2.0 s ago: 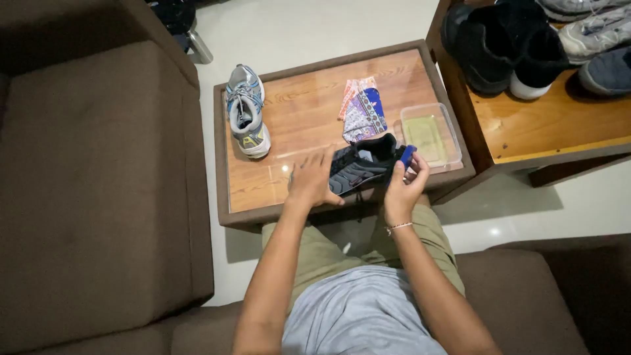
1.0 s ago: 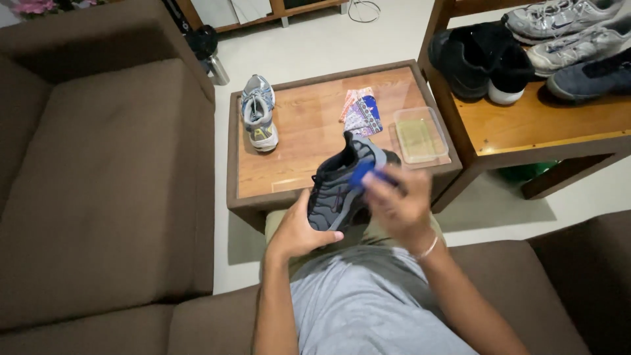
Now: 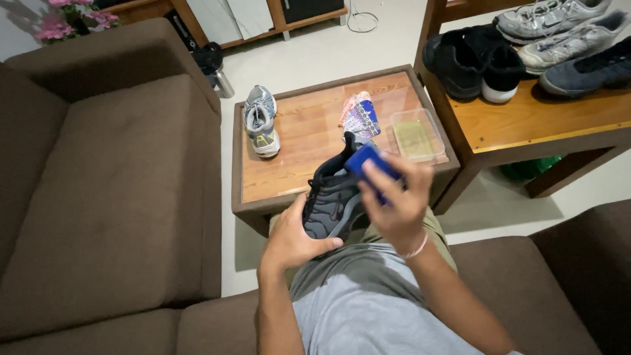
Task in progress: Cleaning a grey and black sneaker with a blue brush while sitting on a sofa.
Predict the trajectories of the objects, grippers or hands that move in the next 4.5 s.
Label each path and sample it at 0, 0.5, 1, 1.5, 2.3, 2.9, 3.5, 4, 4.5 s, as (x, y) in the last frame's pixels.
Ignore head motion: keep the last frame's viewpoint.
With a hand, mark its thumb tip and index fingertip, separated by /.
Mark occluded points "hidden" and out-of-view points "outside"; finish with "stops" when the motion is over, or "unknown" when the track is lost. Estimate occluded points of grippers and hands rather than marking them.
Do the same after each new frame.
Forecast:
grey and black sneaker: (335, 197) (345, 185) (355, 216) (341, 214) (346, 216) (335, 221) (323, 187) (340, 208) (352, 229)
blue brush: (373, 170) (352, 206) (394, 216) (404, 186) (406, 181) (450, 143) (415, 130) (378, 223) (424, 193)
left hand: (345, 242)/(319, 192) (344, 247)/(317, 192) (356, 268)/(328, 220) (351, 265)/(315, 220) (355, 271)/(315, 217) (337, 279)/(303, 228) (329, 246)/(293, 201) (359, 289)/(314, 233) (364, 305)/(318, 231)
right hand: (363, 181)/(364, 166) (346, 222)/(342, 210) (382, 226)/(389, 211) (392, 192)/(401, 179) (394, 185)/(402, 169) (443, 147)/(450, 131) (420, 141)/(422, 124) (368, 243)/(376, 224) (410, 202)/(421, 186)

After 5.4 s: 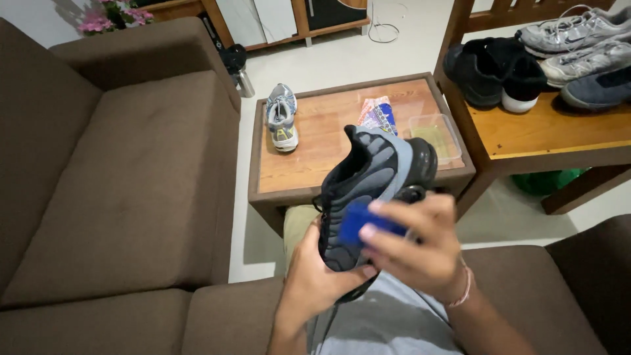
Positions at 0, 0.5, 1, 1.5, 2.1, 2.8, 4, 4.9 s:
grey and black sneaker: (371, 192) (373, 194) (368, 209) (358, 193) (362, 198) (370, 189) (372, 211) (345, 192)
blue brush: (373, 227) (391, 216) (430, 202) (386, 223) (405, 194) (372, 225) (452, 180) (491, 150)
left hand: (374, 266)/(345, 217) (370, 273)/(343, 206) (366, 272)/(342, 214) (358, 255)/(332, 202) (366, 266)/(332, 203) (373, 259)/(334, 201) (306, 246)/(304, 236) (315, 252)/(272, 222)
right hand: (365, 247)/(366, 232) (375, 231)/(388, 218) (410, 216)/(425, 195) (372, 237)/(381, 222) (398, 198)/(395, 199) (368, 241)/(363, 235) (465, 182)/(454, 165) (500, 174)/(520, 127)

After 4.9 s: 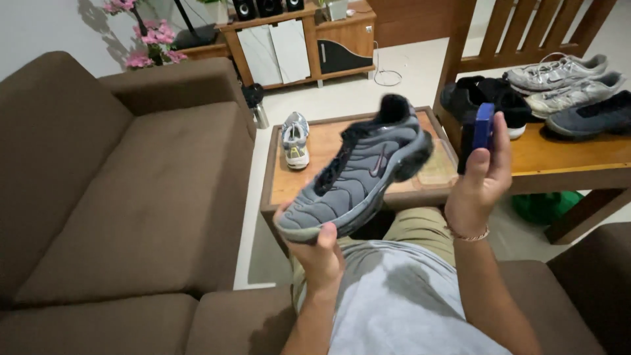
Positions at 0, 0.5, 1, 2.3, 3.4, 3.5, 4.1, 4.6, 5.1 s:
blue brush: (477, 136) (378, 194) (401, 174) (421, 168) (400, 206) (432, 166) (392, 197) (378, 218) (400, 196)
left hand: (329, 225)/(292, 202) (327, 210)/(288, 187) (325, 224)/(286, 201) (323, 239)/(281, 200) (328, 250)/(292, 209) (328, 251)/(287, 212) (333, 247)/(297, 209) (337, 248)/(297, 210) (332, 240)/(293, 206)
right hand: (484, 151)/(500, 120) (362, 213)/(369, 187) (392, 194)/(406, 164) (411, 180)/(430, 154) (385, 227)/(398, 206) (423, 182)/(438, 157) (382, 217)/(393, 194) (364, 238)/(371, 218) (393, 217)/(406, 195)

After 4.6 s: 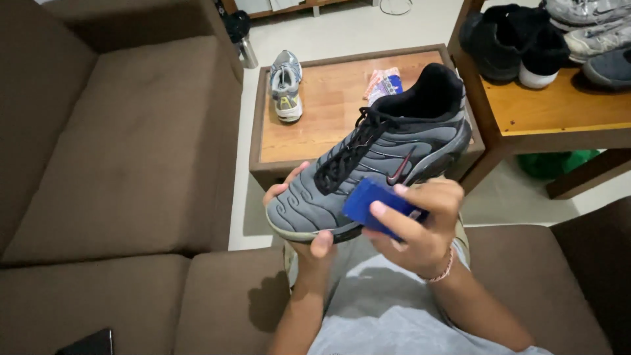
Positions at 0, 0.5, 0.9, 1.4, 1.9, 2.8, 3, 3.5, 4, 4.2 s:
grey and black sneaker: (370, 161) (361, 167) (350, 171) (353, 174) (349, 162) (363, 162) (359, 167) (351, 167) (359, 167) (351, 163)
blue brush: (382, 209) (410, 186) (379, 188) (413, 162) (458, 136) (380, 210) (426, 171) (458, 151) (421, 182) (454, 146)
left hand: (332, 246)/(284, 196) (326, 243)/(278, 197) (353, 249)/(284, 205) (371, 243)/(294, 213) (305, 228)/(267, 187) (325, 229)/(284, 189) (323, 237)/(280, 193) (311, 244)/(277, 196) (304, 237)/(273, 194) (297, 229)/(270, 188)
right hand: (364, 232)/(374, 210) (400, 212)/(418, 186) (372, 212)/(378, 187) (402, 178)/(413, 146) (447, 155)/(471, 122) (365, 232)/(379, 206) (409, 193)/(429, 164) (442, 166)/(466, 137) (399, 208)/(422, 179) (437, 166)/(455, 146)

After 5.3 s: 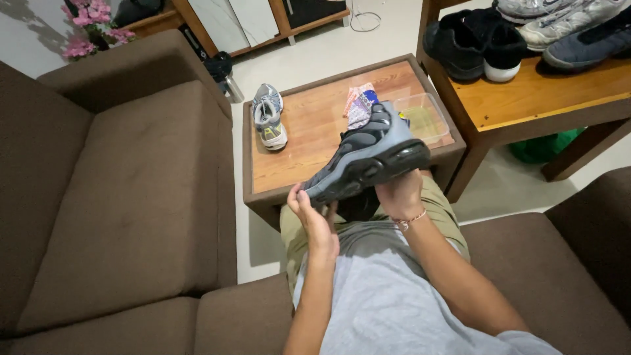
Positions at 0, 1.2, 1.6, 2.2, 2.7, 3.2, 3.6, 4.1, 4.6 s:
grey and black sneaker: (367, 160) (347, 169) (352, 127) (350, 151) (336, 172) (342, 178) (333, 175) (336, 183) (331, 183)
blue brush: (403, 118) (405, 143) (405, 127) (348, 157) (348, 190) (355, 208) (350, 191) (354, 196) (367, 179)
left hand: (298, 191)/(299, 185) (380, 226)/(309, 144) (381, 186)/(349, 94) (292, 169)/(293, 164) (265, 211)/(265, 208) (279, 225)/(269, 214) (275, 232)/(263, 220) (270, 238)/(260, 229) (263, 241)/(257, 229)
right hand: (413, 126)/(390, 123) (420, 168)/(424, 120) (406, 156)/(429, 112) (346, 183)/(348, 145) (342, 214)/(334, 192) (350, 227)/(346, 199) (345, 214)/(342, 187) (341, 220)/(349, 193) (362, 198)/(359, 181)

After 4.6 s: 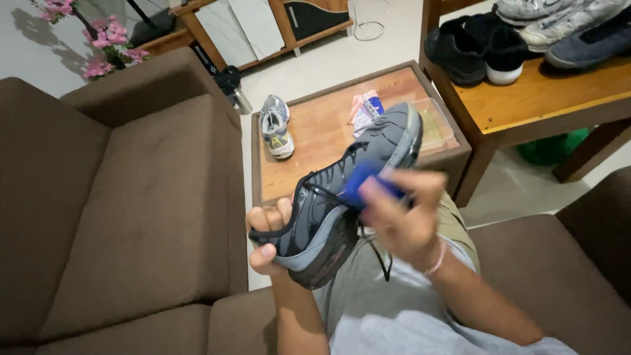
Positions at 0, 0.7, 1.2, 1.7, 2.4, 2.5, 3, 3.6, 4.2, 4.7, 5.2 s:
grey and black sneaker: (337, 192) (337, 196) (329, 192) (332, 195) (334, 198) (334, 193) (333, 194) (329, 192) (330, 204) (346, 202) (361, 186)
blue brush: (373, 187) (395, 161) (383, 161) (383, 152) (376, 173) (382, 162) (386, 163) (380, 166) (399, 161) (428, 124) (436, 133)
left hand: (272, 250)/(266, 239) (275, 246)/(267, 237) (270, 245)/(261, 238) (280, 241)/(269, 236) (278, 248)/(267, 239) (282, 243)/(269, 237) (282, 243)/(268, 237) (271, 238)/(263, 233) (271, 250)/(261, 241) (274, 246)/(267, 236) (298, 194)/(292, 187)
right hand: (368, 207)/(364, 190) (385, 178)/(385, 151) (377, 183)/(375, 159) (374, 168)/(374, 140) (372, 192)/(370, 166) (375, 179)/(374, 150) (377, 176)/(376, 148) (371, 181)/(372, 157) (393, 178)/(395, 151) (440, 127)/(413, 122) (426, 129)/(415, 135)

